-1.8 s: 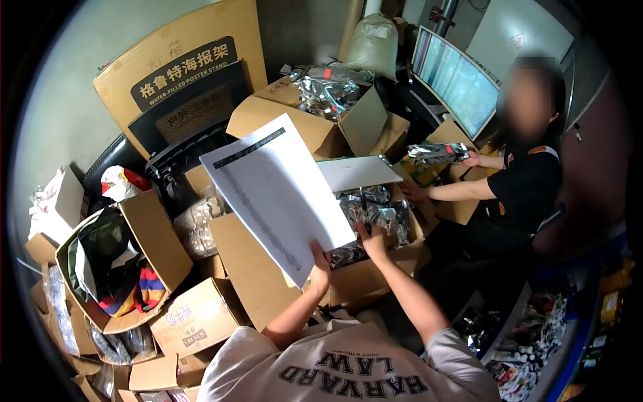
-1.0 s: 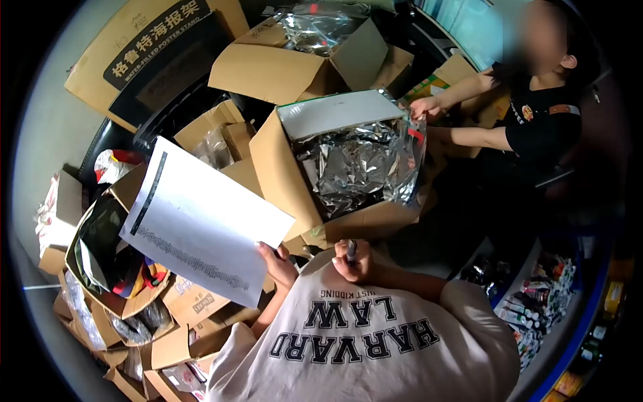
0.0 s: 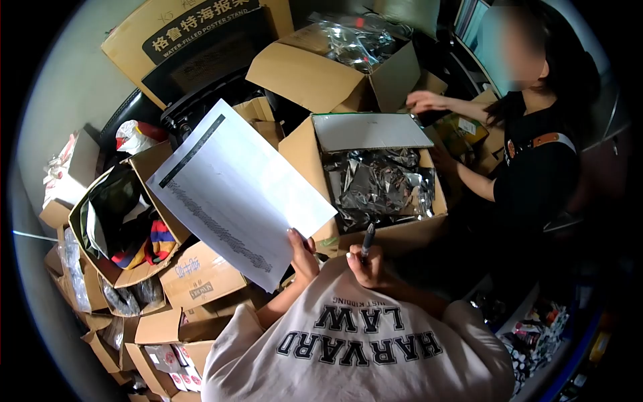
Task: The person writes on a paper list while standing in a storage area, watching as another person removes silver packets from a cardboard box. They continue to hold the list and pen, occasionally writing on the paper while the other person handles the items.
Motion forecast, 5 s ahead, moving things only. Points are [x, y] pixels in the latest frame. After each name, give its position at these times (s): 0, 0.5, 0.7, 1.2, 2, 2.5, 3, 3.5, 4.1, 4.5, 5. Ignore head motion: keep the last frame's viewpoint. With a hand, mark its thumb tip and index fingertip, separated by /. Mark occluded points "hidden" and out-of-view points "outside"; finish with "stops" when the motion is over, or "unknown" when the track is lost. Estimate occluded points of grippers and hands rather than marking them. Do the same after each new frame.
printed paper list: [241, 193] [243, 190] [245, 190] [245, 190] [244, 191] [243, 193] [279, 182] [288, 178] stops
black pen: [368, 241] [365, 233] [364, 233] [365, 233] [365, 234] [364, 233] [374, 192] [371, 192] [371, 195] stops
left hand: [290, 229]/[300, 240] [290, 228]/[303, 239] [291, 228]/[303, 241] [290, 228]/[304, 238] [289, 229]/[301, 242] [289, 231]/[304, 244] [308, 227]/[319, 239] [314, 223]/[322, 231] stops
right hand: [347, 256]/[358, 266] [345, 251]/[354, 263] [344, 251]/[353, 263] [346, 251]/[354, 264] [346, 253]/[352, 263] [346, 252]/[357, 265] [363, 187]/[364, 201] stops

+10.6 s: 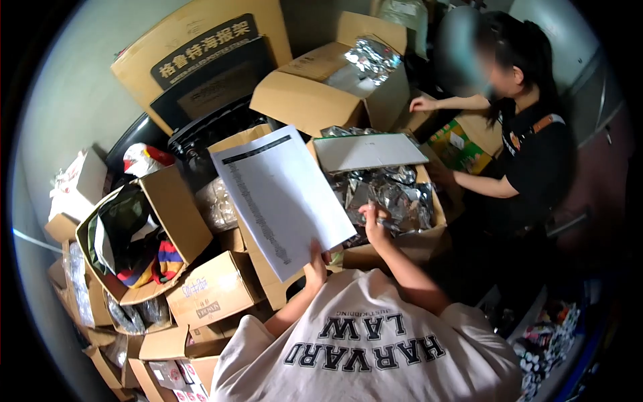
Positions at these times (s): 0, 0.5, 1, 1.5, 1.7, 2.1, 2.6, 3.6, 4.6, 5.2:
printed paper list: [282, 201] [300, 204] [325, 213] [315, 231] [327, 236] [331, 215] [344, 161] [350, 163] [355, 168] [348, 176]
black pen: [375, 210] [382, 205] [410, 221] [394, 231] [394, 238] [400, 222] [401, 226] [396, 225] [400, 223] [404, 219]
left hand: [312, 240]/[322, 251] [321, 251]/[327, 261] [348, 261]/[354, 274] [350, 269]/[359, 276] [358, 271]/[366, 281] [357, 255]/[364, 265] [360, 210]/[364, 222] [363, 210]/[368, 221] [365, 212]/[370, 224] [363, 218]/[364, 226]
right hand: [370, 205]/[364, 212] [372, 211]/[379, 200] [400, 234]/[394, 220] [389, 220]/[390, 216] [385, 228]/[389, 224] [390, 224]/[393, 219] [392, 219]/[396, 216] [390, 219]/[396, 219] [391, 217]/[396, 218] [398, 217]/[399, 220]

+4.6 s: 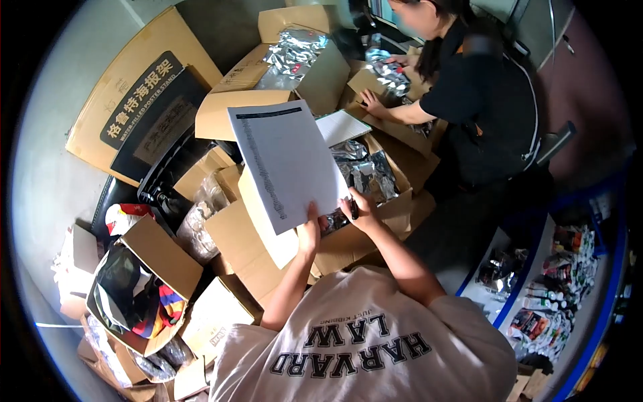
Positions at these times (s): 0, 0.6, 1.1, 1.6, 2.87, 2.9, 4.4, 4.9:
printed paper list: [287, 164] [284, 173] [311, 196] [305, 217] [309, 211] stops
black pen: [353, 202] [355, 197] [390, 237] [321, 195] [344, 193] [344, 194] hidden [349, 193]
left hand: [311, 203]/[321, 213] [310, 210]/[317, 216] [292, 225]/[294, 234] [293, 242]/[295, 244] [293, 223]/[289, 225] stops
right hand: [341, 200]/[347, 199] [348, 197]/[351, 200] [380, 227]/[379, 228] [319, 185]/[321, 194] [320, 200]/[325, 200] [320, 200]/[325, 200] unknown

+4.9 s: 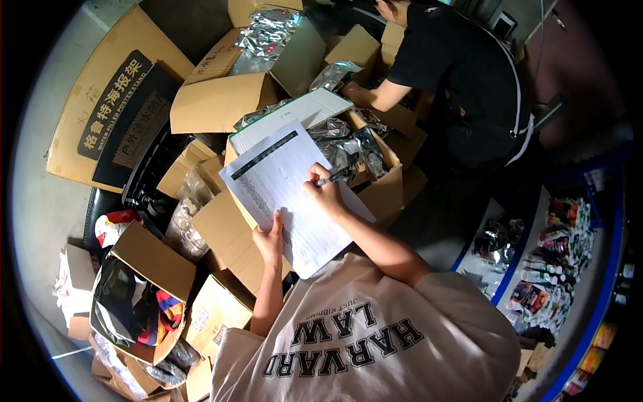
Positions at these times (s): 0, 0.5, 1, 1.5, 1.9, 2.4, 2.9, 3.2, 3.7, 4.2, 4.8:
printed paper list: [296, 197] [295, 196] [292, 196] [292, 197] [292, 196] [290, 196] [293, 202] [292, 205] [294, 212] stops
left hand: [278, 213]/[277, 215] [277, 213]/[277, 218] [276, 213]/[277, 219] [276, 213]/[277, 220] [275, 213]/[276, 219] [276, 213]/[276, 221] [274, 213]/[276, 223] [274, 217]/[279, 227] [277, 222]/[283, 232] [288, 240]/[294, 244] [301, 263]/[304, 267]

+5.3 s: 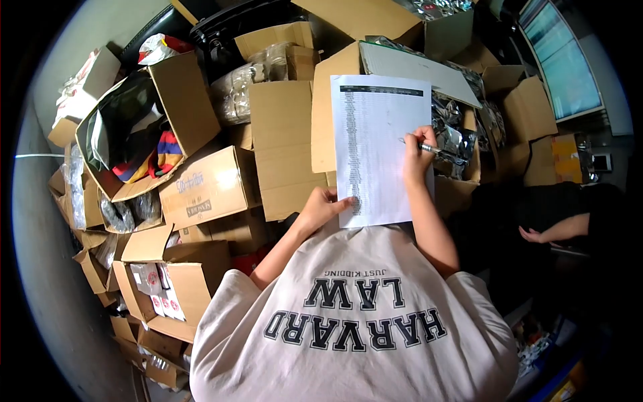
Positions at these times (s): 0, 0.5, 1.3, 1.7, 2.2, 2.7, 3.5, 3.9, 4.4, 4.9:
left hand: [353, 201]/[353, 201] [351, 170]/[349, 175] [349, 156]/[348, 164] [344, 150]/[340, 161] [343, 146]/[340, 157] [345, 147]/[344, 152] [348, 150]/[347, 153] [350, 149]/[350, 140] [358, 139]/[349, 140] [357, 134]/[344, 130]
right hand: [410, 134]/[415, 141] [410, 136]/[416, 141] [411, 136]/[418, 142] [411, 135]/[419, 142] [413, 136]/[419, 142] [412, 135]/[420, 141] [411, 136]/[417, 141] [417, 142]/[425, 148] stops

